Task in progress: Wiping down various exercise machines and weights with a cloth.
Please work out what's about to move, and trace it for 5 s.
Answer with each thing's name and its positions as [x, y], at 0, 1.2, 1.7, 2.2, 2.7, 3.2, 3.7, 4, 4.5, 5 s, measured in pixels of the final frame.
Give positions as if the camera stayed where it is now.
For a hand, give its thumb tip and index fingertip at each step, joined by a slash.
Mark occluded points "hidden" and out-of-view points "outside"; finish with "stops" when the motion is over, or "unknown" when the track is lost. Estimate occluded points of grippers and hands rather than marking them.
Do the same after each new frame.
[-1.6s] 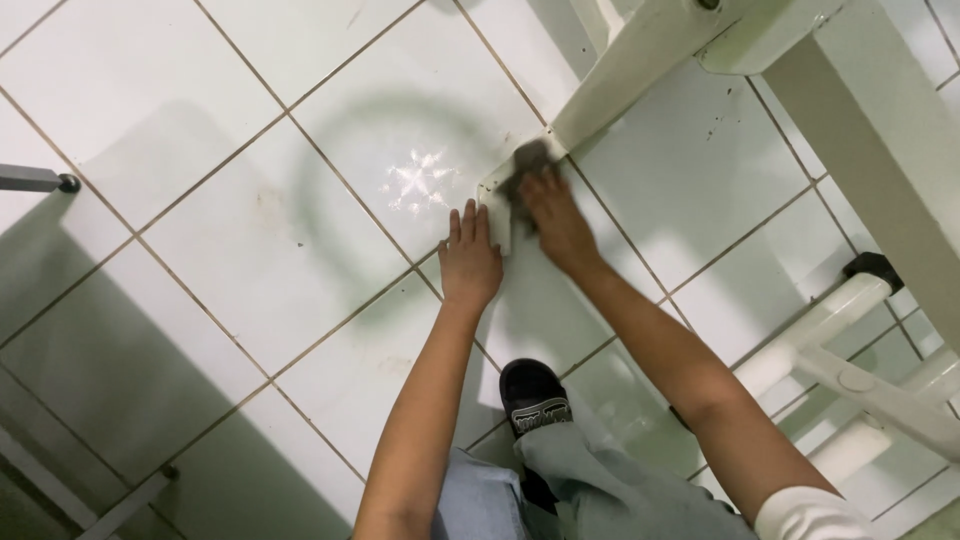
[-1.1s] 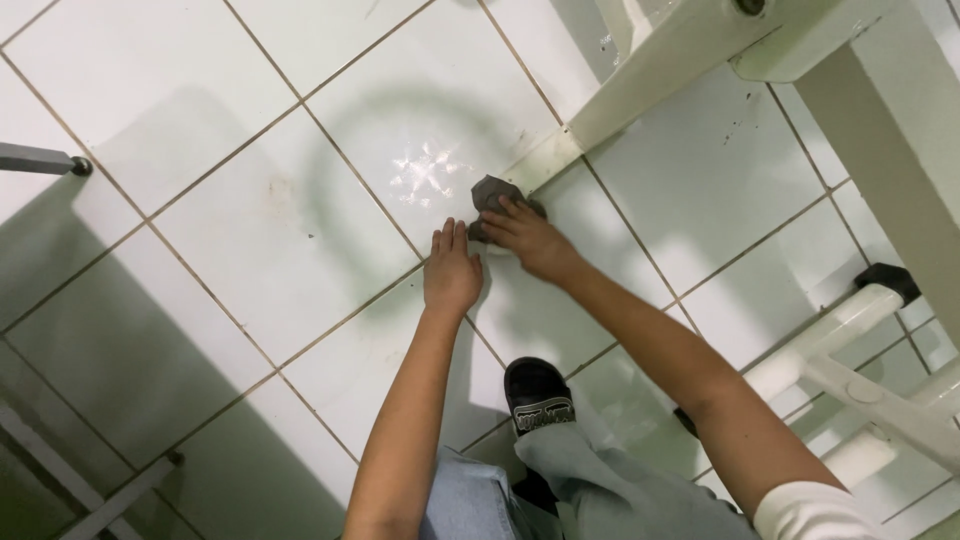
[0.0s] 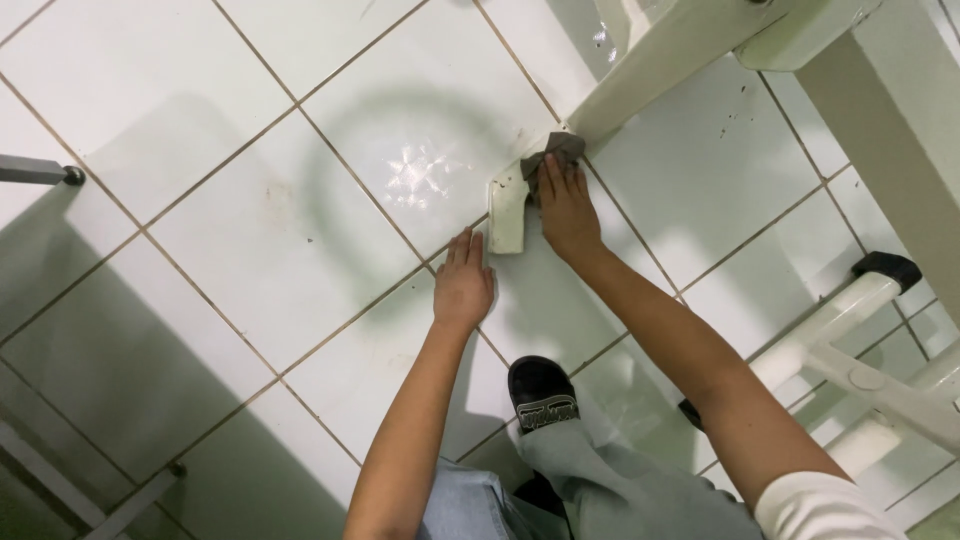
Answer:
gray cleaning cloth: [552, 154] [658, 104] [643, 160] outside outside hidden hidden hidden hidden hidden
left hand: [488, 271]/[478, 236] [590, 232]/[580, 198] [597, 224]/[582, 188] [746, 156]/[743, 100] [777, 99]/[771, 32] [780, 23]/outside outside outside outside unknown
right hand: [550, 199]/[541, 163] [676, 116]/[714, 63] [666, 181]/[668, 124] outside outside unknown

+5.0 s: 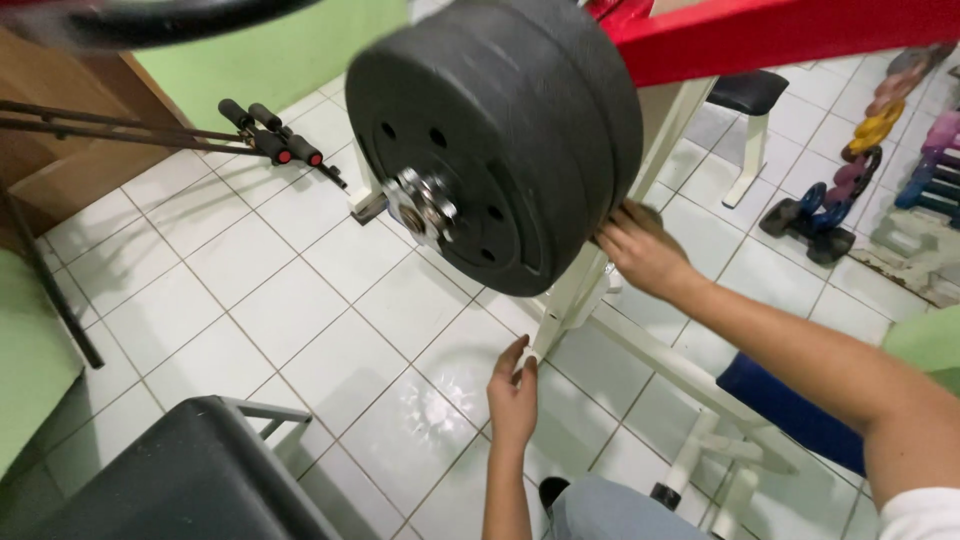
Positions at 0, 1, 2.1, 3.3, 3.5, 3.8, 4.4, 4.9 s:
gray cleaning cloth: [639, 214] [606, 261] [355, 440] [341, 414] [317, 409] [318, 397] [324, 372] [311, 350]
left hand: [537, 359]/[531, 335] [598, 304]/[577, 289] [354, 416]/[344, 433] [282, 358]/[318, 344] [268, 352]/[306, 333] [277, 363]/[313, 345] [285, 349]/[327, 338] [242, 312]/[260, 326]
right hand: [602, 235]/[600, 232] [587, 292]/[574, 279] [376, 467]/[394, 389] [412, 368]/[418, 367] [366, 407]/[363, 395] [353, 400]/[351, 358] [362, 382]/[364, 360] [387, 357]/[398, 341]

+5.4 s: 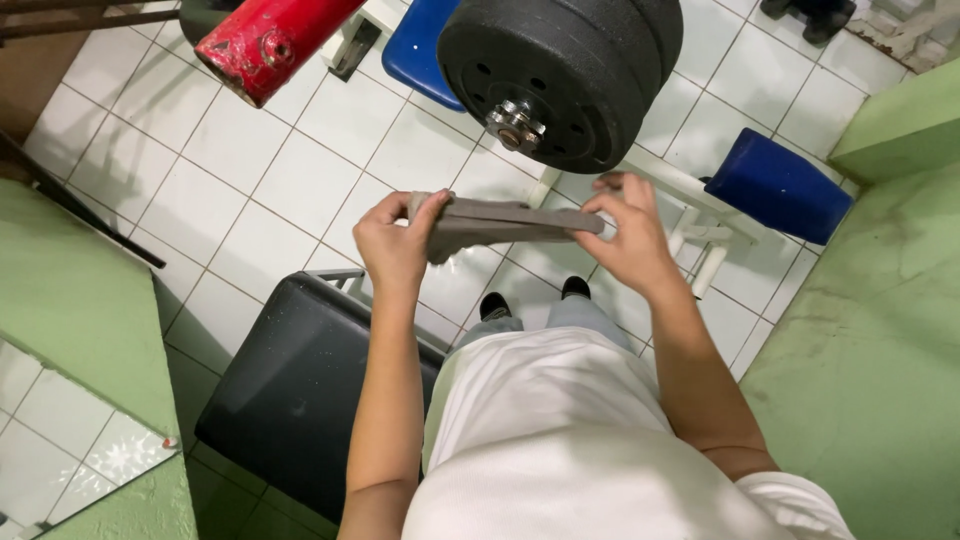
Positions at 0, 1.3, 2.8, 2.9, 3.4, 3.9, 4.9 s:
gray cleaning cloth: [502, 224] [611, 207] [538, 241] [532, 240] [419, 174] [541, 218] [653, 8]
left hand: [451, 197]/[432, 206] [592, 240]/[590, 230] [514, 201]/[534, 186] [500, 204]/[515, 188] [494, 221]/[473, 177] [480, 215]/[452, 160] outside
right hand: [576, 232]/[583, 216] [636, 186]/[664, 186] [557, 262]/[541, 236] [552, 247]/[546, 226] [579, 224]/[584, 201] [601, 204]/[596, 200] unknown

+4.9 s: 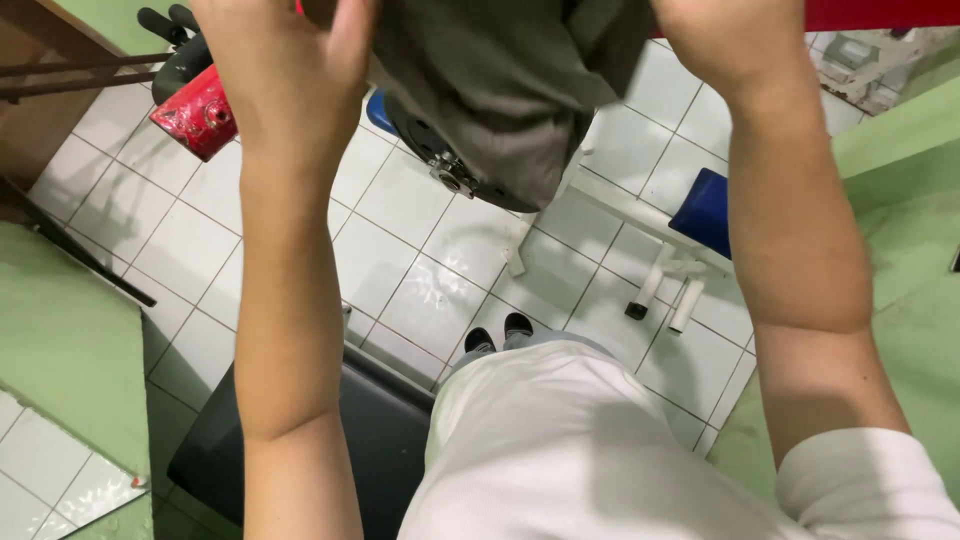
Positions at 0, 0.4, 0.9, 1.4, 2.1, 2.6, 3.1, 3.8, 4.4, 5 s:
gray cleaning cloth: [502, 83] [515, 101] [519, 100] [465, 35] [466, 49] [499, 44] [536, 81] [537, 99] [539, 83] [543, 94]
stack of black weight plates: [487, 168] [487, 168] [487, 168] [487, 168] outside outside outside [466, 9] outside outside
left hand: outside [497, 198]/[484, 172] [412, 113]/[391, 70] [394, 86]/[380, 47] [414, 61]/[404, 16] [451, 70]/[448, 35] [433, 68]/[414, 17] [503, 103]/[509, 70] [450, 72]/[427, 15] [430, 68]/[413, 14]

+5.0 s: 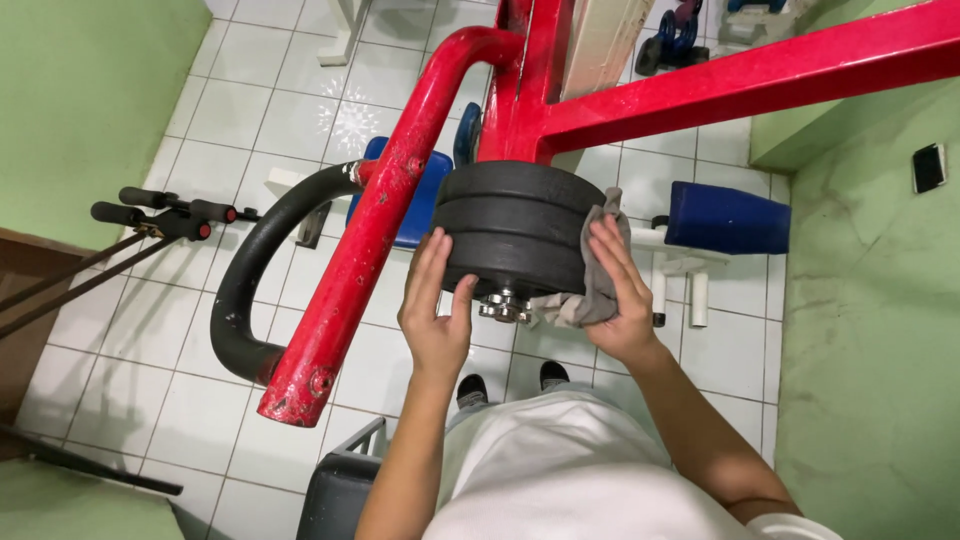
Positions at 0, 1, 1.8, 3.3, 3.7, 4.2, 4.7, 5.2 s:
gray cleaning cloth: [597, 267] [582, 259] [576, 266] [580, 250] [571, 257] [544, 245] [581, 255] [590, 266]
left hand: [475, 272]/[449, 236] [484, 295]/[479, 264] [490, 290]/[477, 257] [467, 281]/[447, 249] [467, 283]/[433, 248] [499, 288]/[474, 253] [484, 282]/[457, 252] [466, 285]/[435, 252]
right hand: [555, 301]/[586, 234] [540, 318]/[553, 239] [525, 309]/[552, 236] [531, 309]/[559, 220] [532, 311]/[548, 234] [505, 298]/[523, 214] [528, 312]/[563, 221] [547, 311]/[569, 241]

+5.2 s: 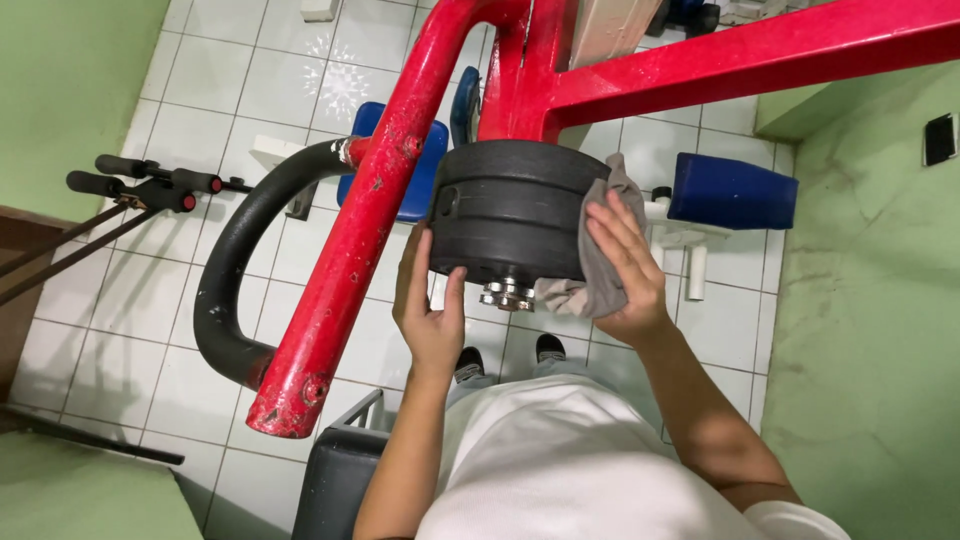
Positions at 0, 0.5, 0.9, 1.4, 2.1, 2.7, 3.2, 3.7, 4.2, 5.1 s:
gray cleaning cloth: [603, 247] [567, 230] [578, 223] [609, 243] [608, 248] [588, 292] [515, 311] [510, 324] [507, 339] [499, 311]
left hand: [469, 267]/[435, 233] [498, 270]/[483, 240] [464, 264]/[448, 233] [458, 255]/[438, 222] [456, 265]/[438, 234] [447, 280]/[429, 249] [438, 308]/[427, 277] [466, 340]/[465, 306] [431, 353]/[431, 326] [401, 372]/[408, 354]
right hand: [556, 296]/[580, 221] [519, 278]/[536, 200] [522, 281]/[547, 191] [573, 264]/[600, 204] [566, 284]/[594, 208] [565, 335]/[536, 312] [493, 336]/[468, 319] [479, 360]/[474, 313] [466, 358]/[524, 311] [474, 330]/[458, 313]

